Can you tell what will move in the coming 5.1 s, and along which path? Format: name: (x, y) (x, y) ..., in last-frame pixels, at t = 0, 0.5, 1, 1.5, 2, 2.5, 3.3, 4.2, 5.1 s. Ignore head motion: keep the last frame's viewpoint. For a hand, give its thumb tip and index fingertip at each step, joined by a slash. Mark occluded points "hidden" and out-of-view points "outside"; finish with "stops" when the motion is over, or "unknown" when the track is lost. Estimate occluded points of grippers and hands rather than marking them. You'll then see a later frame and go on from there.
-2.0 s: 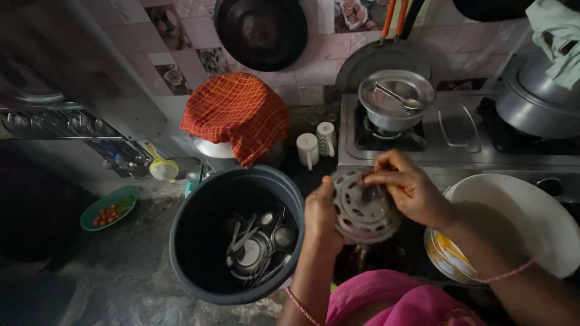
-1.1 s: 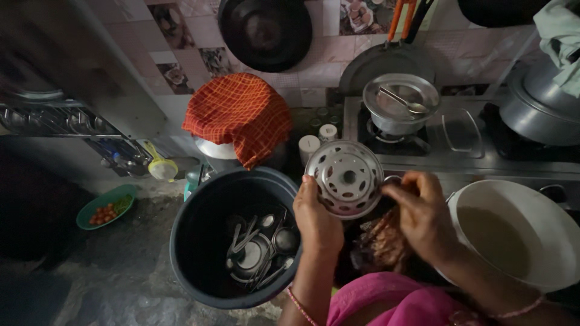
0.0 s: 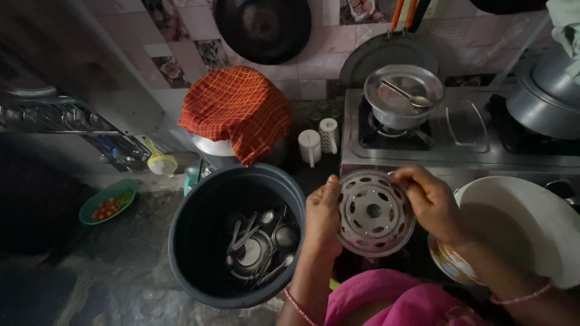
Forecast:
perforated steel spoon stand: (373, 214) (348, 192) (348, 168) (348, 205) (350, 204) (354, 206) (327, 177) (369, 176) (365, 228)
brown patterned cloth: (399, 185) (395, 241) (388, 239) (373, 251) (372, 246) (370, 247) (385, 250) (392, 234) (400, 244)
left hand: (331, 179)/(348, 190) (307, 173)/(329, 169) (308, 178)/(327, 166) (299, 175)/(310, 171) (302, 174)/(312, 178) (305, 173)/(315, 177) (319, 167)/(323, 183) (319, 175)/(343, 172) (378, 212)/(372, 193)
right hand: (411, 188)/(396, 179) (409, 187)/(399, 190) (399, 196)/(387, 197) (373, 218)/(371, 207) (364, 228)/(369, 205) (365, 219)/(360, 207) (373, 226)/(368, 224) (401, 178)/(392, 181) (372, 198)/(363, 184)

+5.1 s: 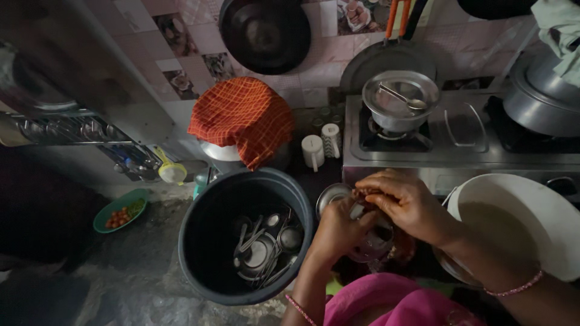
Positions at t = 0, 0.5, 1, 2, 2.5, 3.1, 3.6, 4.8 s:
perforated steel spoon stand: (364, 230) (361, 230) (355, 198) (365, 199) (372, 214) (367, 212) (367, 198) (342, 195)
brown patterned cloth: (399, 245) (396, 246) (393, 225) (396, 237) (402, 238) (399, 239) (400, 234) (389, 219)
left hand: (377, 214)/(370, 195) (376, 216)/(371, 202) (356, 193)/(354, 196) (379, 218)/(378, 213) (386, 233)/(385, 224) (386, 230)/(374, 229) (372, 196)/(376, 194) (316, 176)/(321, 176)
right hand: (370, 199)/(361, 186) (369, 209)/(354, 193) (388, 185)/(380, 174) (394, 190)/(388, 185) (388, 201)/(389, 198) (383, 203)/(385, 200) (400, 173)/(392, 173) (420, 160)/(412, 160)

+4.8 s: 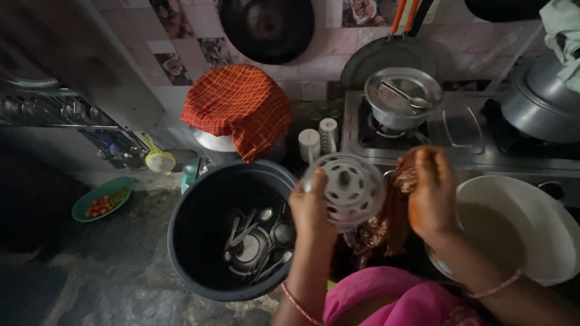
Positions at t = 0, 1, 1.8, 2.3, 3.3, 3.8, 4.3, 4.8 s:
perforated steel spoon stand: (344, 190) (345, 187) (370, 198) (406, 217) (343, 273) (368, 255) (394, 261) (412, 264)
brown patterned cloth: (390, 216) (398, 222) (404, 247) (378, 265) (388, 227) (409, 209) (400, 229) (408, 236)
left hand: (319, 170)/(323, 170) (308, 169)/(323, 165) (330, 184)/(348, 177) (344, 206)/(362, 207) (316, 216)/(321, 216) (350, 200)/(358, 207) (366, 194)/(370, 199) (382, 198)/(386, 205)
right hand: (423, 158)/(415, 157) (399, 173)/(396, 162) (393, 211)/(385, 198) (406, 197)/(394, 195) (438, 188)/(425, 184) (407, 173)/(398, 161) (385, 204)/(384, 195) (394, 209)/(389, 195)

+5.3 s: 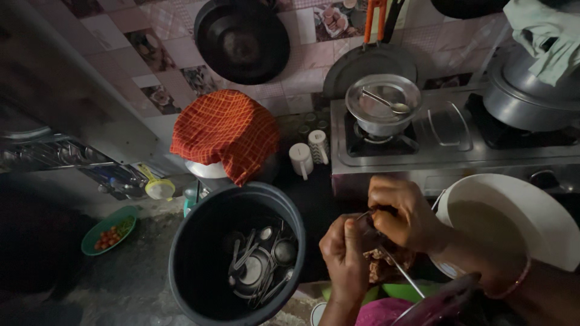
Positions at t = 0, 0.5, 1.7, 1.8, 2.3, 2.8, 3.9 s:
perforated steel spoon stand: (410, 279) (408, 288) (437, 262) (442, 266) (434, 281) (439, 276) (454, 242)
left hand: (351, 217)/(369, 222) (341, 208)/(366, 239) (337, 194)/(354, 231) (353, 194)/(360, 236) (337, 199)/(357, 235) (332, 202)/(351, 238) (381, 218)/(376, 215)
right hand: (379, 219)/(383, 214) (379, 227)/(382, 220) (390, 196)/(386, 195) (388, 207)/(383, 204) (378, 211)/(383, 205) (379, 209)/(381, 207) (383, 184)/(387, 185)

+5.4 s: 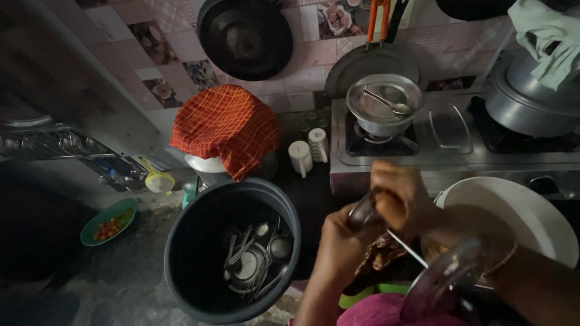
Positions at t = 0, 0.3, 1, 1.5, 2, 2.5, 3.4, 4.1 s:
perforated steel spoon stand: (428, 266) (427, 237) (319, 182) (343, 177) (353, 181) (361, 179) (380, 213) (325, 222)
brown patterned cloth: (382, 250) (385, 246) (383, 231) (372, 260) (376, 271) (334, 224) (360, 263) (347, 302)
left hand: (382, 225)/(382, 214) (373, 214)/(371, 201) (313, 212)/(317, 195) (317, 207)/(329, 189) (318, 216)/(324, 196) (304, 212)/(318, 191) (324, 228)/(334, 208) (286, 234)/(308, 219)
right hand: (378, 201)/(384, 198) (376, 193)/(381, 187) (397, 173)/(393, 167) (344, 208)/(341, 200) (349, 221)/(350, 213) (340, 245)/(336, 228) (359, 285)/(336, 258) (353, 257)/(337, 239)

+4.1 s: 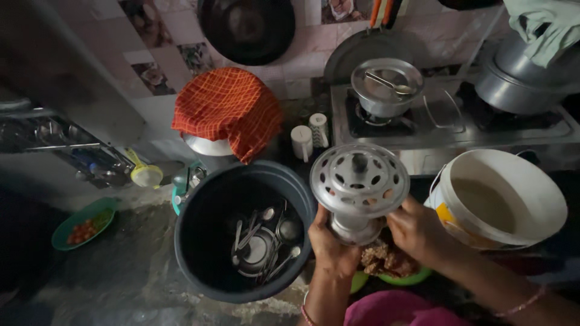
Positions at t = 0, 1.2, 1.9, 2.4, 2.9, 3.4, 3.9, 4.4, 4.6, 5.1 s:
perforated steel spoon stand: (359, 186) (397, 183) (366, 152) (381, 152) (392, 170) (392, 166) (397, 178) (361, 163) (366, 159) (364, 167)
brown patterned cloth: (386, 257) (416, 235) (414, 237) (422, 230) (417, 225) (411, 231) (416, 227) (410, 238) (410, 226) (406, 224)
left hand: (321, 200)/(341, 184) (368, 180)/(374, 175) (341, 194)/(357, 178) (347, 190)/(359, 174) (368, 181)/(381, 175) (356, 183)/(370, 173) (374, 169)/(389, 161) (346, 186)/(358, 176) (346, 184)/(355, 170) (356, 173)/(361, 163)
right hand: (387, 217)/(372, 200) (403, 188)/(396, 181) (394, 206)/(373, 184) (406, 198)/(383, 182) (399, 175)/(389, 165) (386, 185)/(383, 176) (389, 174)/(379, 165) (388, 190)/(380, 184) (391, 177)/(380, 176) (379, 180)/(369, 169)

